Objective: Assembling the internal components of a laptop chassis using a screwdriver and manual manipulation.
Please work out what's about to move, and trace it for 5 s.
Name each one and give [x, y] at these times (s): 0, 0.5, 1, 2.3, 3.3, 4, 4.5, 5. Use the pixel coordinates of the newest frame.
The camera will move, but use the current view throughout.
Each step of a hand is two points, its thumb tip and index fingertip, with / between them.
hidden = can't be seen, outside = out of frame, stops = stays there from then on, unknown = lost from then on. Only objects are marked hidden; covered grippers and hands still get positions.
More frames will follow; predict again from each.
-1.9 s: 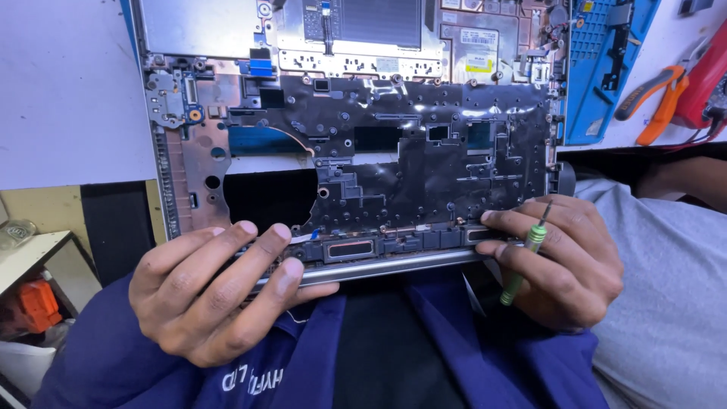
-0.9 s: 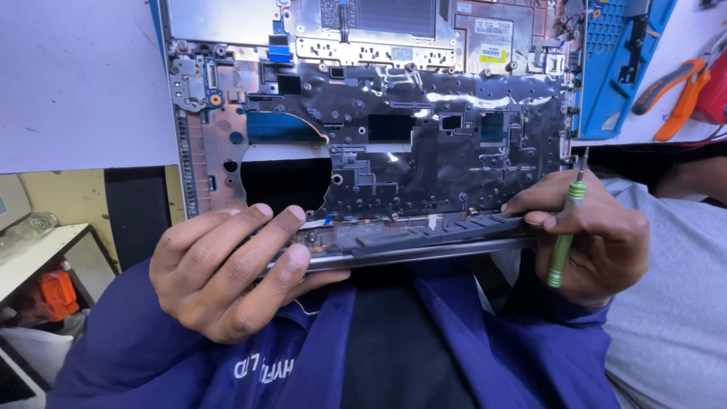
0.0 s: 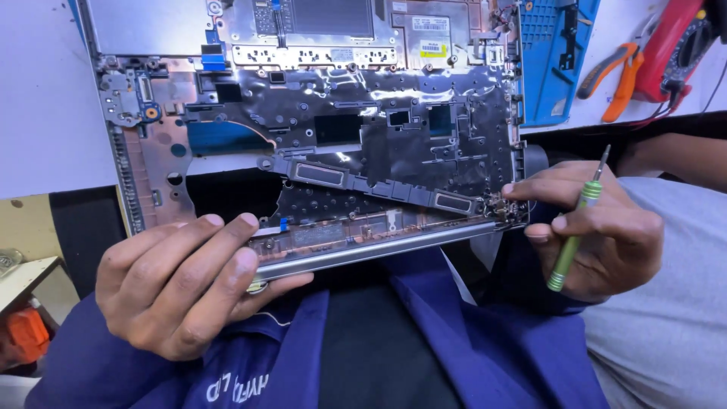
open laptop chassis: [312, 100] [318, 107] [304, 115] [316, 102] [316, 102] [303, 102] [304, 107] [282, 129]
long black speaker bar: [381, 189] [373, 192] [389, 217] [370, 220] [374, 212] [470, 165] [463, 210] [508, 162]
green precision screwdriver: [577, 225] [496, 238] [505, 227] [508, 199] [510, 203] [565, 189] [560, 193] [573, 234]
left hand: [313, 275]/[248, 255] [313, 280]/[249, 260] [299, 286]/[246, 257] [279, 252]/[273, 227] [282, 242]/[278, 219] [278, 245]/[270, 218] [279, 242]/[275, 220] [207, 292]/[201, 267]
right hand: [536, 230]/[574, 226] [450, 239]/[481, 232] [472, 227]/[491, 236] [456, 208]/[485, 223] [460, 197]/[495, 210] [504, 205]/[568, 194] [505, 212]/[567, 194] [524, 223]/[544, 196]

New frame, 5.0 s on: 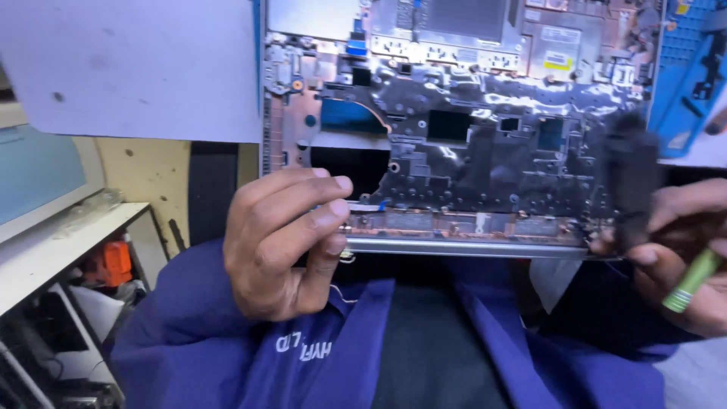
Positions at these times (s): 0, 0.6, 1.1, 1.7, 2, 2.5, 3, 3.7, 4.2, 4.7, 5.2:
open laptop chassis: [449, 97] [473, 90] [481, 95] [489, 102] [518, 106] [511, 98] [492, 83] [495, 82] [489, 78] [476, 77] [482, 79]
long black speaker bar: [632, 182] [720, 119] [623, 92] [669, 105] [609, 114] [552, 208] [513, 187] [507, 201] [510, 194] [502, 194] [510, 200]
green precision screwdriver: [701, 273] outside outside outside outside [721, 249] [709, 242] [695, 246] [684, 241] [691, 242] [699, 245]
left hand: [341, 235]/[343, 211] [357, 228]/[349, 208] [363, 231]/[349, 211] [388, 240]/[372, 210] [429, 272]/[418, 244] [449, 178]/[468, 154] [437, 183]/[438, 156] [441, 203]/[440, 168] [438, 199]/[435, 161] [431, 199]/[431, 162] [442, 209]/[439, 170]
right hand: [638, 250]/[669, 225] [664, 222]/outside [672, 213]/outside [675, 219]/outside [687, 228]/outside [657, 244]/[725, 255] [652, 225]/[700, 249] [671, 217]/[670, 237] [660, 220]/[660, 237] [642, 218]/[675, 245] [649, 218]/[679, 247]

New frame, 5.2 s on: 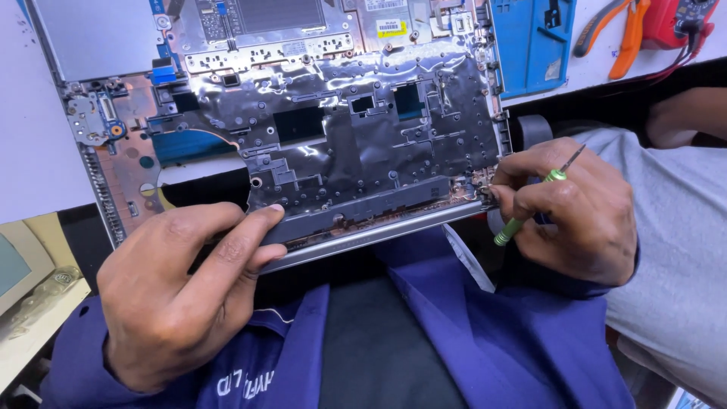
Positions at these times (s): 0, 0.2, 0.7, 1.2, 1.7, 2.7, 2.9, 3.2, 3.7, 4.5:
open laptop chassis: [273, 107] [273, 106] [276, 104] [279, 106] [276, 105] [265, 114] [271, 114] [270, 114] [281, 118] [308, 118]
long black speaker bar: [350, 210] [348, 213] [351, 209] [352, 207] [353, 210] [357, 213] [359, 217] [353, 217] [356, 218] [373, 224]
green precision screwdriver: [536, 199] [525, 198] [527, 199] [528, 199] [522, 199] [559, 208] [538, 214] [544, 198] [512, 210] [521, 235]
left hand: [279, 242]/[269, 204] [275, 244]/[267, 203] [278, 235]/[273, 205] [279, 236]/[272, 204] [275, 238]/[267, 207] [291, 242]/[280, 213] [291, 240]/[283, 212] [292, 240]/[278, 220] [277, 237]/[268, 227] [217, 252]/[219, 230]
right hand: [493, 184]/[520, 206] [488, 187]/[512, 205] [488, 188]/[510, 206] [489, 187]/[510, 204] [484, 189]/[503, 204] [508, 190]/[544, 212] [495, 197]/[522, 218] [498, 184]/[526, 202] [457, 214]/[491, 215] [492, 209]/[512, 234]

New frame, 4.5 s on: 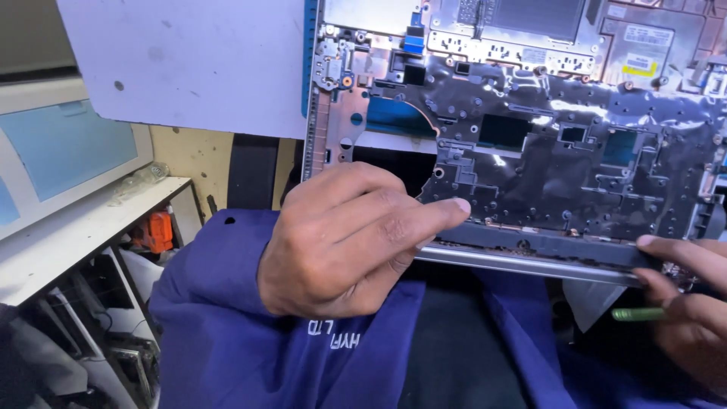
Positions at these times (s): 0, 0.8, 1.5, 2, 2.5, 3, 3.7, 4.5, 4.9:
open laptop chassis: [511, 111] [514, 117] [507, 116] [514, 118] [513, 113] [508, 111] [528, 104] [555, 117] [520, 107]
long black speaker bar: [534, 243] [526, 245] [528, 247] [515, 245] [517, 239] [518, 240] [531, 237] [561, 244] [546, 234]
green precision screwdriver: [670, 315] [674, 313] [676, 315] [663, 312] [677, 303] [681, 316] [662, 326] outside outside
left hand: [428, 220]/[456, 203] [419, 215]/[451, 201] [420, 268]/[449, 198] [437, 291]/[452, 204] [466, 246]/[427, 230] [473, 261]/[423, 232] [499, 235]/[483, 236] [661, 273]/[681, 255] [633, 248]/[671, 248]
right hand: [644, 274]/[655, 308] [626, 267]/[653, 312] [638, 277]/[667, 306] [612, 266]/[644, 316] [616, 266]/[651, 292] [618, 287]/[654, 313] [591, 292]/[657, 313] [720, 280]/outside [719, 257]/outside

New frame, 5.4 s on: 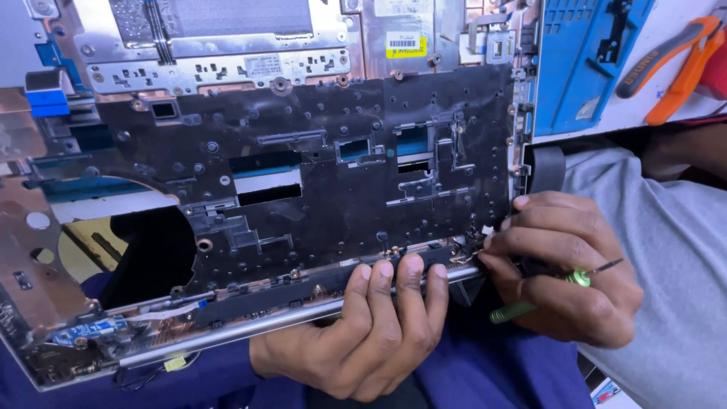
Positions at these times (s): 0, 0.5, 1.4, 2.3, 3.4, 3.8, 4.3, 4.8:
open laptop chassis: [252, 148] [247, 151] [243, 134] [233, 133] [245, 125] [248, 131] [243, 129] [248, 126]
green precision screwdriver: [551, 293] [560, 297] [556, 303] [552, 302] [584, 288] [574, 287] [586, 270] [577, 266]
left hand: [416, 278]/[438, 269] [440, 293]/[445, 274] [428, 292]/[461, 252] [421, 287]/[465, 255] [416, 270]/[470, 249] [406, 265]/[470, 247] [403, 259]/[467, 247] [408, 264]/[472, 250]
right hand: [483, 256]/[529, 284] [492, 255]/[534, 284] [488, 261]/[532, 290] [486, 256]/[529, 290] [509, 252]/[567, 274] [498, 249]/[553, 274] [510, 235]/[567, 262] [510, 223]/[560, 257]

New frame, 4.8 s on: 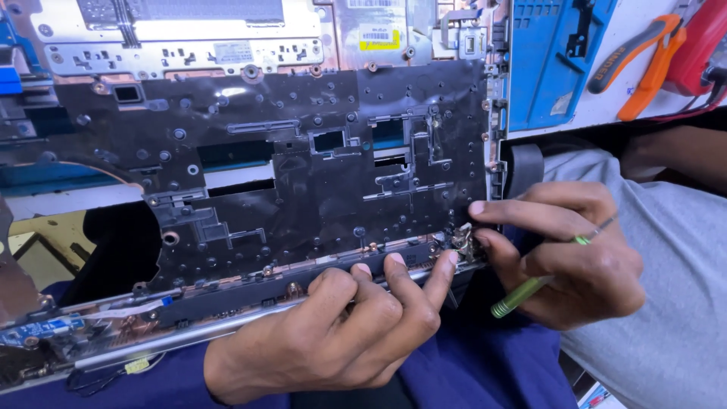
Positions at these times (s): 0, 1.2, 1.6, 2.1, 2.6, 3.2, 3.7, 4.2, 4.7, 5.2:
open laptop chassis: [227, 141] [272, 124] [270, 126] [271, 129] [279, 130] [264, 127] [270, 134] stops
green precision screwdriver: [549, 270] [432, 331] [432, 351] [424, 346] [428, 337] [408, 356] outside outside outside hidden
left hand: [387, 271]/[449, 256] [169, 366]/[121, 341] [159, 377]/[128, 352] [174, 376]/[99, 403] [160, 383]/[95, 352] [175, 380]/[91, 353] outside unknown
right hand: [486, 230]/[533, 262] [373, 308]/[416, 314] [357, 318]/[415, 335] [361, 318]/[414, 327] [369, 313]/[409, 319] [342, 329]/[401, 340] outside/[599, 356] unknown

